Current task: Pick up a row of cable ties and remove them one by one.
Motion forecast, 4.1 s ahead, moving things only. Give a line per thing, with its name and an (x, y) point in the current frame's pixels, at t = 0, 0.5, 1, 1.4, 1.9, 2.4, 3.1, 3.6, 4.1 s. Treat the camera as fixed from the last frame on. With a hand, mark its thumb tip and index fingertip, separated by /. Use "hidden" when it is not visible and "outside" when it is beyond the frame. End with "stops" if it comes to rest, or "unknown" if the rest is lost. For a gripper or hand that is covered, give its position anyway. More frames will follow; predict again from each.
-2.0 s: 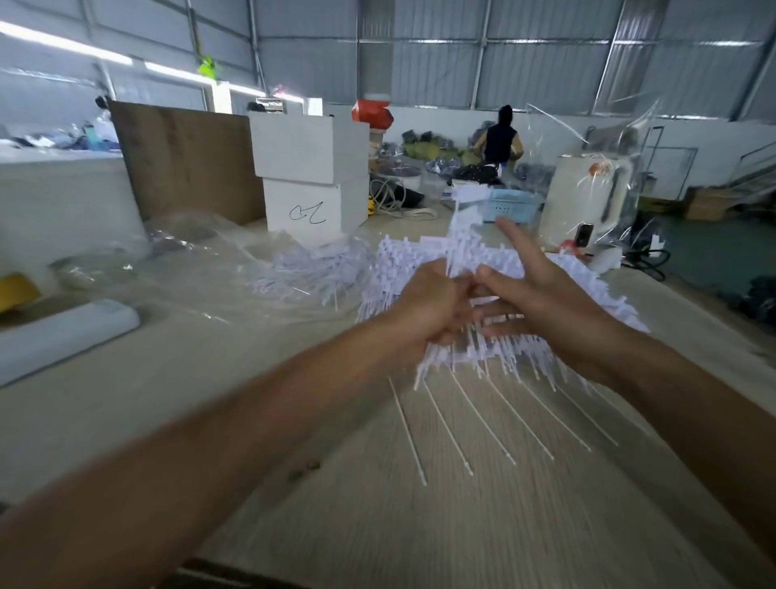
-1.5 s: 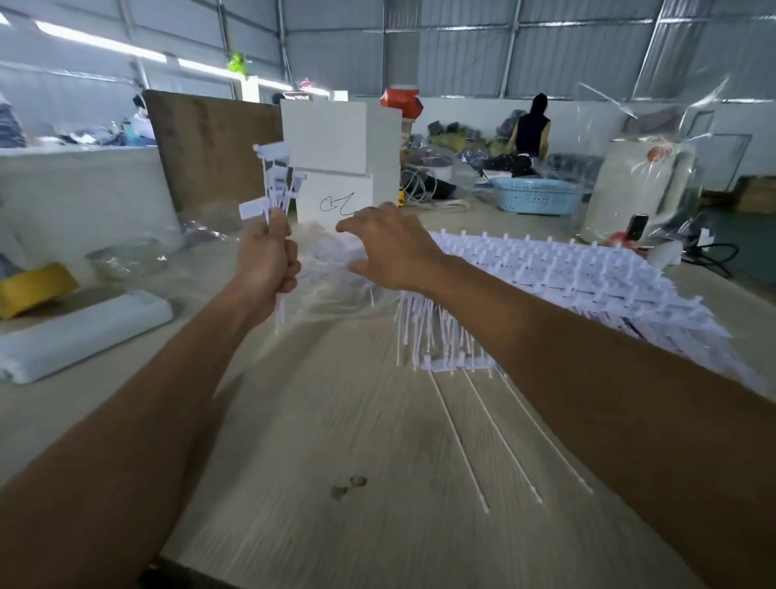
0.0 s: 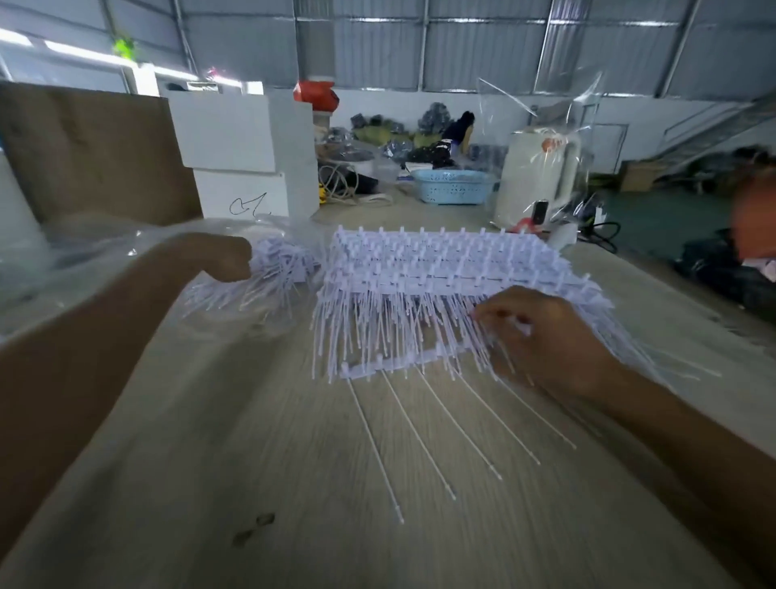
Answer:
row of white cable ties: hidden (477, 240) (501, 247) (500, 182) (452, 139) (416, 168) (502, 206) (520, 219) (531, 151)
left hand: (245, 260)/(235, 274) (388, 222)/(387, 226) (402, 259)/(397, 240) (412, 174)/(406, 165) (431, 229)/(425, 236) (490, 252)/(500, 265) (452, 290)/(474, 289) (481, 220)/(492, 165) (568, 147)/(559, 125)
right hand: (490, 314)/(471, 316) (572, 306)/(572, 303) (614, 281)/(598, 261) (636, 248)/(638, 222) (600, 227)/(628, 196) (515, 278)/(506, 278) (566, 243)/(556, 222) (587, 258)/(581, 227) (604, 243)/(573, 214)

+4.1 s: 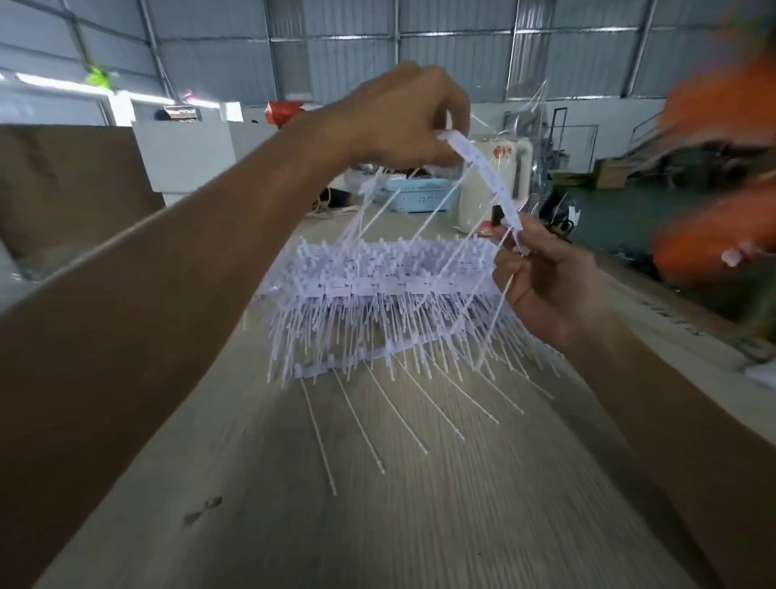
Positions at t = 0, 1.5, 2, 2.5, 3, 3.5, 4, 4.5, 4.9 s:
row of white cable ties: (443, 164) (360, 324) (350, 320) (340, 324) (349, 324) (330, 333) (333, 342) stops
bunch of white cable ties: hidden hidden hidden (504, 255) (470, 302) (463, 306) (455, 267) (457, 265) (470, 259)
left hand: (468, 159)/(463, 140) (431, 273)/(417, 295) (421, 271)/(413, 298) (414, 267)/(414, 299) (433, 276)/(413, 267) (391, 285)/(388, 302) (386, 279)/(379, 311) (382, 284)/(378, 304) (377, 275)/(365, 304)
right hand: (513, 239)/(492, 216) (448, 286)/(443, 286) (443, 276)/(440, 282) (495, 242)/(478, 227) (434, 271)/(430, 286) (428, 286)/(422, 289) (410, 302)/(412, 292) (412, 294)/(413, 288) (424, 275)/(417, 299)

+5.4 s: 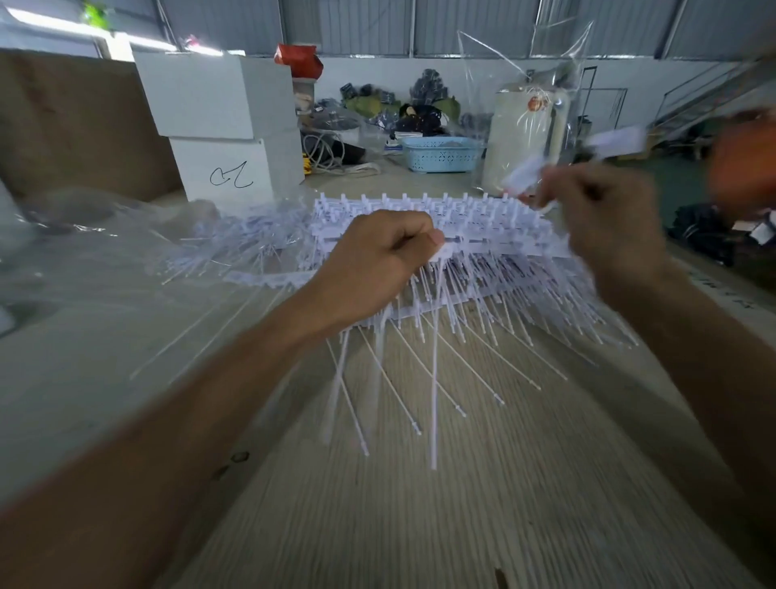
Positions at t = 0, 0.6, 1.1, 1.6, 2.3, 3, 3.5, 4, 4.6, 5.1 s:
row of white cable ties: (358, 298) (364, 297) (374, 297) (357, 285) (343, 293) (353, 305) stops
bunch of white cable ties: (576, 176) (494, 259) (484, 235) (508, 181) (521, 189) (477, 209) (475, 216) (476, 203) (542, 166) (499, 200)
left hand: (439, 229)/(405, 263) (443, 236)/(429, 217) (420, 220)/(425, 256) (420, 231)/(397, 258) (396, 224)/(384, 250) (458, 271)/(460, 286) (459, 272)/(460, 281) (437, 271)/(447, 276) (437, 253)/(447, 260) (457, 257)/(462, 268)
right hand: (547, 170)/(538, 200) (451, 221)/(454, 268) (457, 217)/(452, 244) (448, 225)/(480, 236) (519, 177)/(509, 210) (460, 214)/(472, 232) (447, 232)/(462, 235) (468, 221)/(464, 144) (538, 159)/(510, 182) (491, 190)/(471, 220)

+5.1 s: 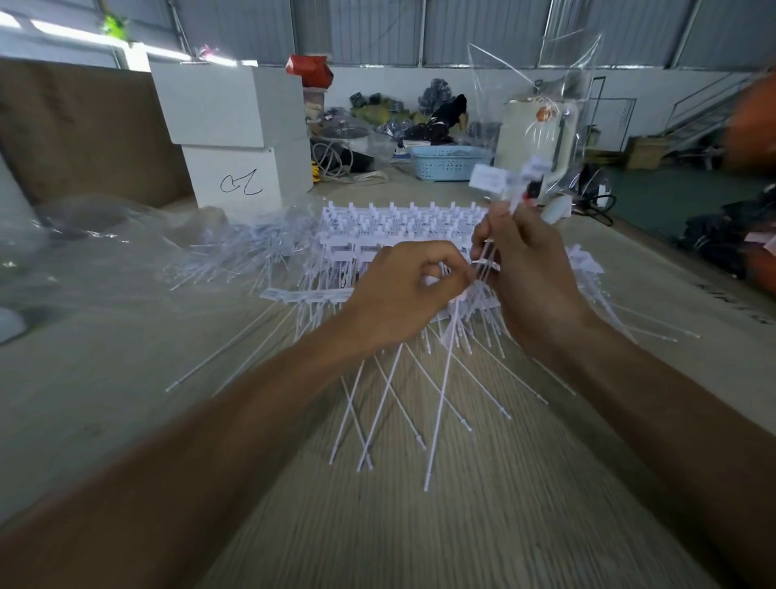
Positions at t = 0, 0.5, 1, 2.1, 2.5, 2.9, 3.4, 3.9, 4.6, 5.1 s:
row of white cable ties: (364, 316) (369, 310) (378, 305) (353, 285) (349, 295) (368, 303) (382, 307) (385, 299) (364, 297) (373, 302)
bunch of white cable ties: (507, 213) (477, 243) (485, 239) (485, 188) (463, 217) (495, 212) (483, 221) (488, 219) (472, 211) (458, 235)
left hand: (464, 268)/(469, 279) (426, 221)/(426, 216) (416, 226)/(409, 266) (422, 222)/(403, 250) (418, 253)/(378, 273) (421, 246)/(413, 275) (431, 254)/(427, 241) (418, 220)/(395, 257) (429, 243)/(397, 277) (412, 258)/(394, 269)
right hand: (499, 202)/(479, 232) (433, 238)/(460, 264) (452, 238)/(436, 267) (455, 213)/(453, 252) (449, 249)/(455, 280) (478, 216)/(458, 247) (441, 230)/(440, 276) (451, 227)/(439, 268) (467, 229)/(486, 273) (446, 255)/(456, 302)

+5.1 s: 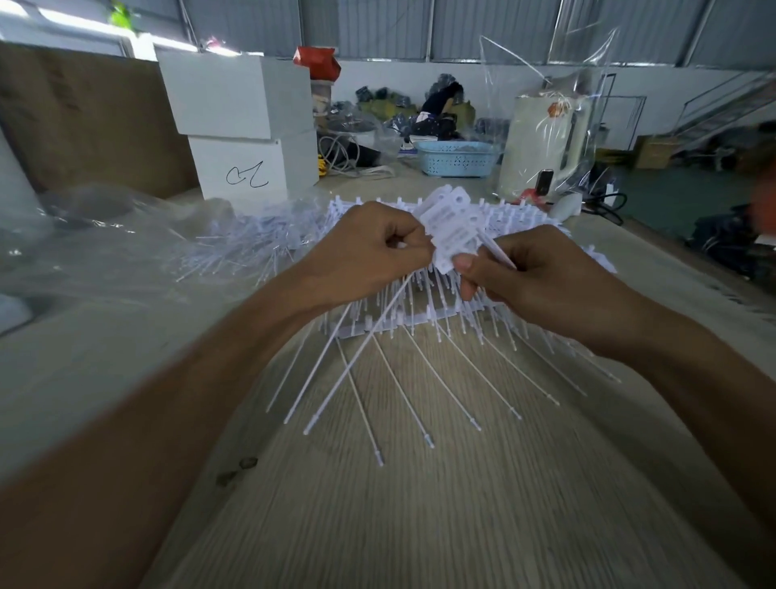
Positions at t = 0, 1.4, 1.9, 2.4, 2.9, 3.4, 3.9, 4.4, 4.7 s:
row of white cable ties: (382, 298) (386, 296) (376, 290) (396, 295) (419, 285) (387, 276) (376, 288) (367, 291) (377, 279)
bunch of white cable ties: (470, 231) (465, 213) (457, 234) (512, 187) (498, 202) (457, 216) (447, 226) (437, 225) (498, 193)
left hand: (421, 254)/(404, 264) (430, 228)/(417, 257) (438, 245)/(429, 268) (431, 228)/(415, 264) (430, 218)/(411, 252) (434, 239)/(433, 263) (451, 252)/(432, 269) (435, 244)/(389, 263) (417, 183)/(389, 228)
right hand: (458, 251)/(467, 299) (458, 237)/(464, 274) (472, 245)/(485, 268) (481, 217)/(478, 247) (460, 237)/(453, 270) (459, 243)/(467, 277) (456, 244)/(455, 279) (445, 251)/(448, 284) (477, 222)/(464, 258)

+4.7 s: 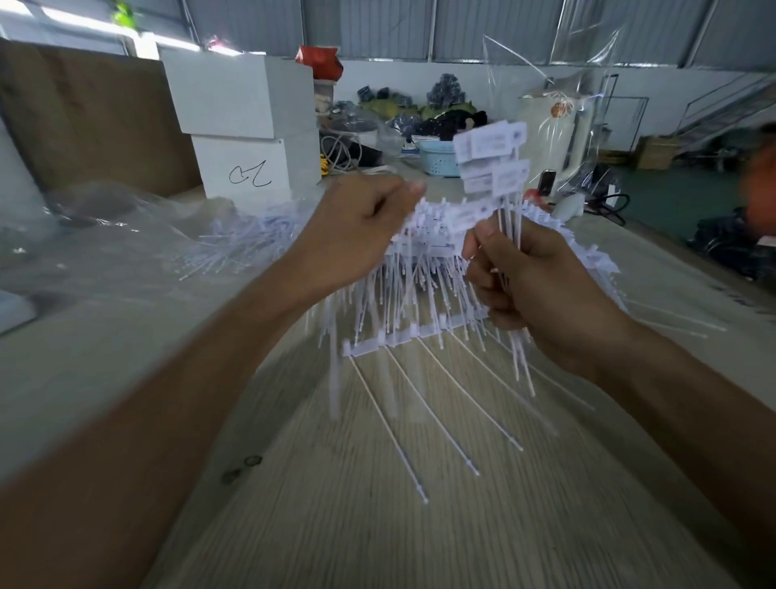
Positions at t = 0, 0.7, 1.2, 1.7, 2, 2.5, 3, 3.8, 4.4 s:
row of white cable ties: (382, 279) (420, 278) (392, 269) (423, 292) (400, 294) (442, 276) (460, 272) (427, 275) (392, 299)
bunch of white cable ties: (503, 194) (491, 201) (476, 213) (520, 182) (482, 224) (515, 200) (530, 183) (518, 212) (486, 245)
left hand: (422, 184)/(394, 229) (437, 201)/(404, 245) (438, 257)/(434, 274) (462, 247)/(446, 277) (457, 235)/(456, 252) (417, 241)/(439, 215) (453, 224)/(442, 250) (457, 253)/(456, 283) (423, 250)/(402, 270)
right hand: (482, 223)/(470, 259) (459, 232)/(462, 268) (473, 238)/(453, 232) (484, 218)/(500, 269) (464, 256)/(476, 309) (492, 222)/(483, 267) (479, 218)/(483, 259) (485, 240)/(482, 263) (479, 266)/(481, 282)

